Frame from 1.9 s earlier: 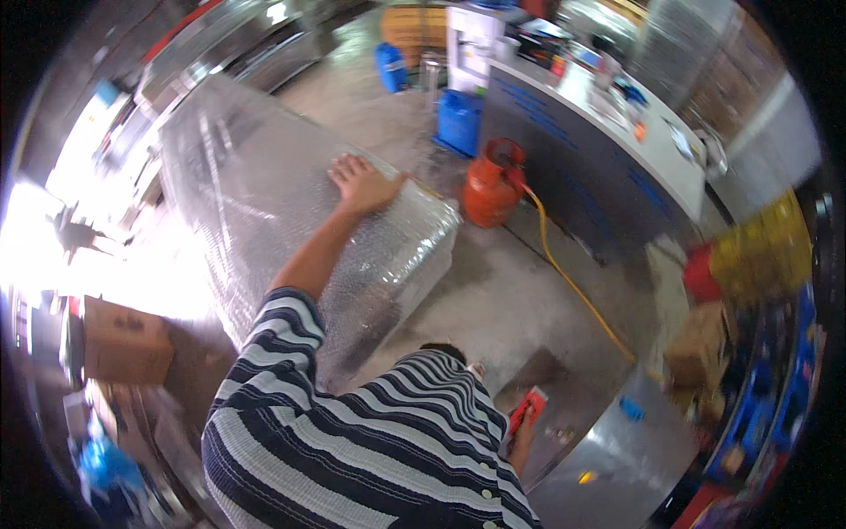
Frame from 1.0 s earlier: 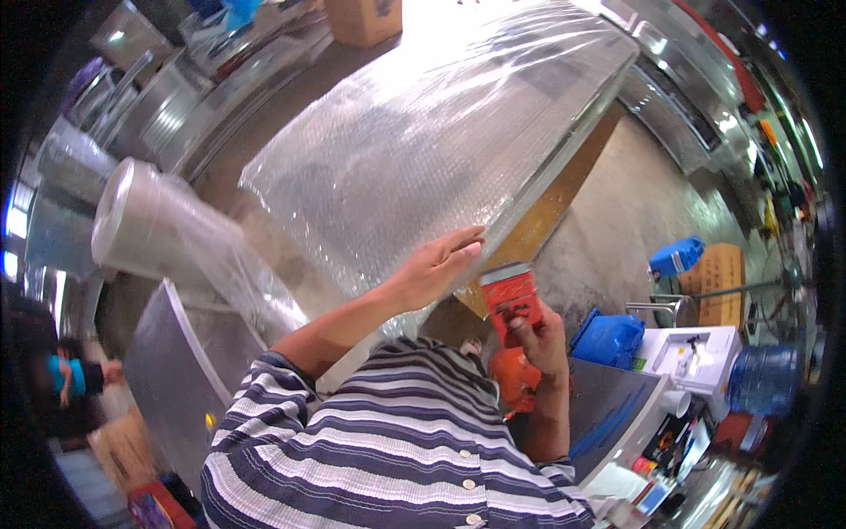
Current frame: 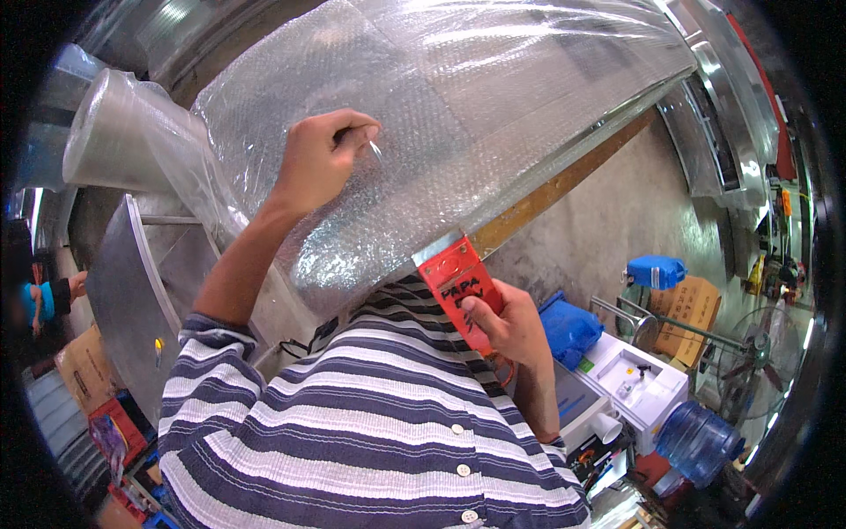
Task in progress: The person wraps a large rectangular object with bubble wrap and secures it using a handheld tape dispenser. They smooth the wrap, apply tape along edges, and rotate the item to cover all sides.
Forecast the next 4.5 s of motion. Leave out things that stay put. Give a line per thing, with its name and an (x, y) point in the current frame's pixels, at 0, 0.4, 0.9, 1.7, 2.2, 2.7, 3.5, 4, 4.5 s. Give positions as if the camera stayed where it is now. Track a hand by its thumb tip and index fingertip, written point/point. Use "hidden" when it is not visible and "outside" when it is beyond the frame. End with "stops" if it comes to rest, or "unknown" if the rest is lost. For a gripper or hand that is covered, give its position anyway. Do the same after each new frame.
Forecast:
red tape dispenser: (460, 283) (459, 280) (458, 284) (462, 296) (435, 272) (470, 280) (525, 292) (559, 241) (560, 209)
left hand: (375, 136)/(381, 131) (375, 141)/(361, 94) (378, 143)/(338, 93) (412, 259)/(416, 198) (404, 261)/(438, 237) (401, 250)/(429, 227) (519, 264)/(505, 251) (560, 187)/(555, 197) (494, 84)/(481, 46)
right hand: (462, 303)/(463, 290) (463, 292)/(463, 292) (460, 293)/(457, 289) (465, 308)/(462, 306) (437, 277)/(439, 268) (444, 281)/(458, 270) (523, 303)/(525, 302) (565, 256)/(562, 249) (569, 211)/(558, 219)

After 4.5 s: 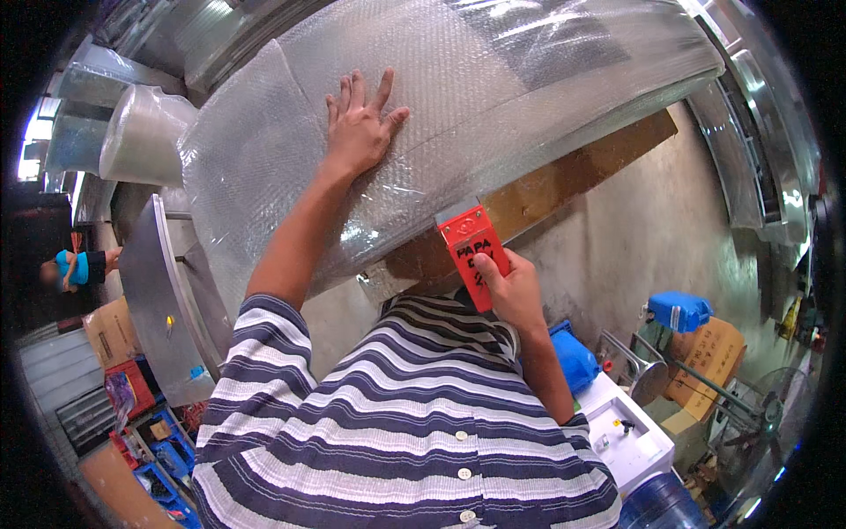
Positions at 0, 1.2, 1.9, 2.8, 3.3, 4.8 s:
red tape dispenser: (473, 251) (451, 246) (478, 295) (599, 234) (587, 159) (545, 166)
left hand: (405, 111)/(389, 71) (414, 235)/(450, 216) (420, 226)/(445, 209) (598, 193)/(590, 199) (542, 57)/(530, 49) (572, 110)/(583, 61)
right hand: (477, 256)/(477, 261) (452, 252)/(459, 254) (484, 291)/(493, 309) (602, 246)/(602, 240) (594, 163)/(591, 173) (550, 170)/(547, 178)

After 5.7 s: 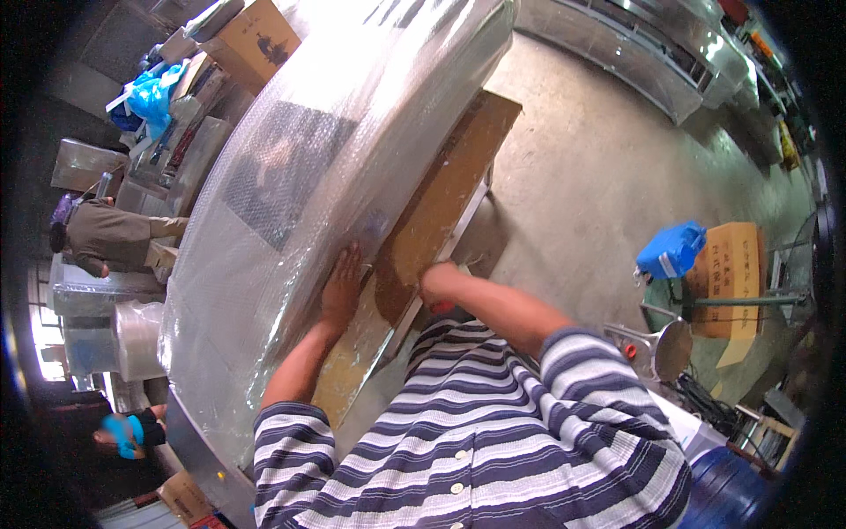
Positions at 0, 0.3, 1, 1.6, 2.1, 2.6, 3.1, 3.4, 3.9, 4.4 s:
red tape dispenser: (440, 303) (495, 295) (501, 151) (469, 143) (446, 140) (443, 162) (456, 183) (468, 186) (507, 198) (540, 99)
left hand: (356, 283)/(359, 253) (424, 287)/(409, 279) (443, 98)/(444, 95) (435, 113)/(439, 121) (367, 88)/(351, 71) stops
right hand: (426, 305)/(432, 292) (488, 293)/(509, 295) (497, 154)/(505, 163) (472, 146)/(481, 146) (446, 137)/(459, 151) (447, 166)/(454, 172) (457, 182)/(470, 194) (466, 184)/(482, 195) (505, 194)/(522, 200) (548, 106)/(549, 102)

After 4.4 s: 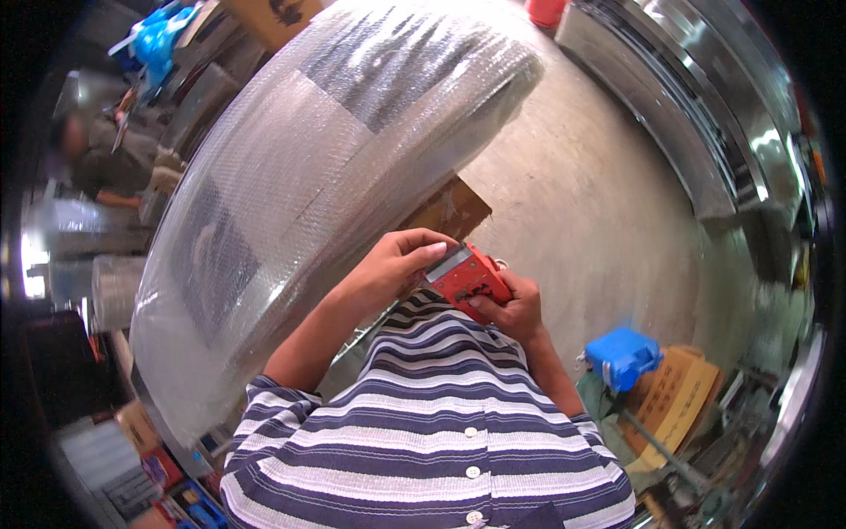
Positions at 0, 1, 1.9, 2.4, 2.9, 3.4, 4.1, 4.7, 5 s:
red tape dispenser: (468, 280) (436, 219) (464, 270) (564, 188) (498, 143) (518, 158) (479, 174) (531, 207) (549, 219)
left hand: (443, 251)/(452, 251) (361, 119)/(335, 86) (373, 127)/(352, 93) (534, 154)/(535, 166) (403, 62)/(360, 39) (403, 64)/(367, 45) (400, 65)/(364, 48) unknown
right hand: (468, 302)/(482, 281) (435, 222)/(441, 225) (463, 268)/(483, 269) (567, 207)/(572, 190) (503, 148)/(514, 161) (525, 158)/(535, 177) (484, 175)/(488, 175) (509, 201)/(516, 195) (547, 215)/(562, 220)

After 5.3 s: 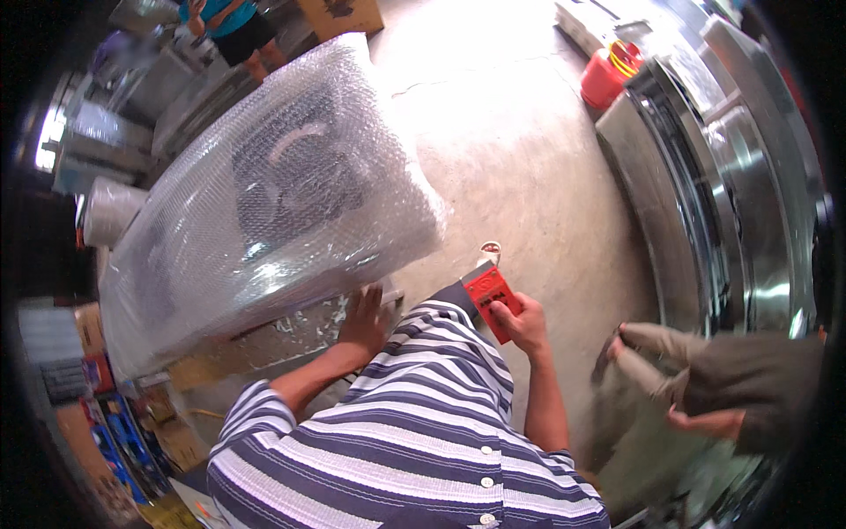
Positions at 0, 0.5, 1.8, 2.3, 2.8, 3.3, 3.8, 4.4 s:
red tape dispenser: (492, 298) (525, 163) (485, 59) (409, 29) (357, 23) (256, 71) (142, 222) (168, 329)
bubble wrap sheet: (271, 212) (271, 212) (271, 212) (288, 222) (262, 254) (243, 238) (230, 235) (243, 245)
left hand: (387, 328)/(386, 307) (428, 215)/(374, 169) (388, 110)/(353, 112) (335, 66)/(325, 75) (263, 120)/(263, 131) (264, 118)/(265, 118) (265, 111)/(260, 108) (241, 129)/(246, 140)
right hand: (490, 307)/(498, 306) (530, 168)/(534, 166) (482, 53)/(491, 64) (406, 22)/(417, 30) (352, 19)/(366, 22) (252, 68)/(263, 69) (145, 217)/(140, 232) (170, 329)/(168, 343)

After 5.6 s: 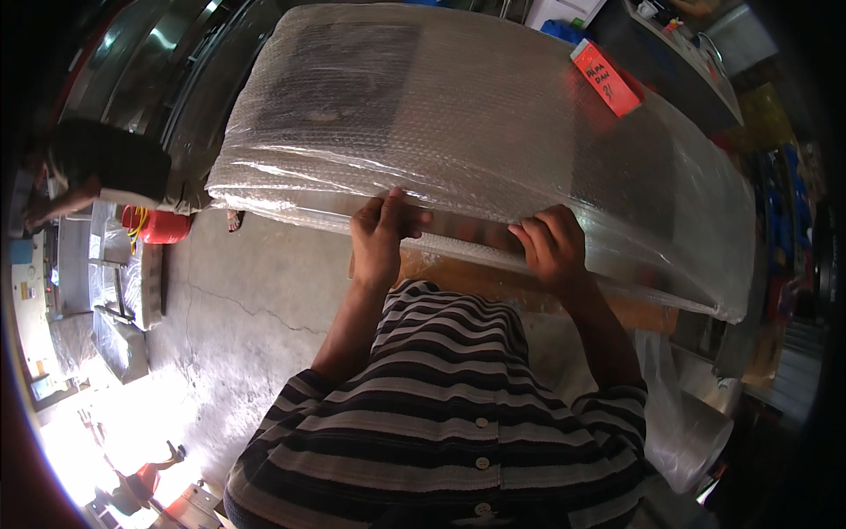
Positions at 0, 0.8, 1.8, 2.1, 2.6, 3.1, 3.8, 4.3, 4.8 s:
bubble wrap sheet: (482, 145) (529, 167) (560, 175) (560, 181) (569, 187) (577, 193) (584, 198) (594, 205) (596, 207)
left hand: (393, 190)/(409, 200) (380, 203)/(397, 213) (455, 216)/(460, 228) (539, 252)/(561, 234) (530, 253)/(553, 237) (525, 252)/(550, 243) (558, 254)/(582, 249) (551, 258)/(576, 251) (559, 253)/(582, 242)
right hand: (511, 231)/(526, 226) (601, 240)/(590, 247) (581, 224)/(583, 219) (585, 221)/(585, 216) (572, 240)/(583, 230) (574, 249)/(580, 236) (609, 257)/(621, 246) (614, 255)/(620, 249) (612, 262)/(619, 252)

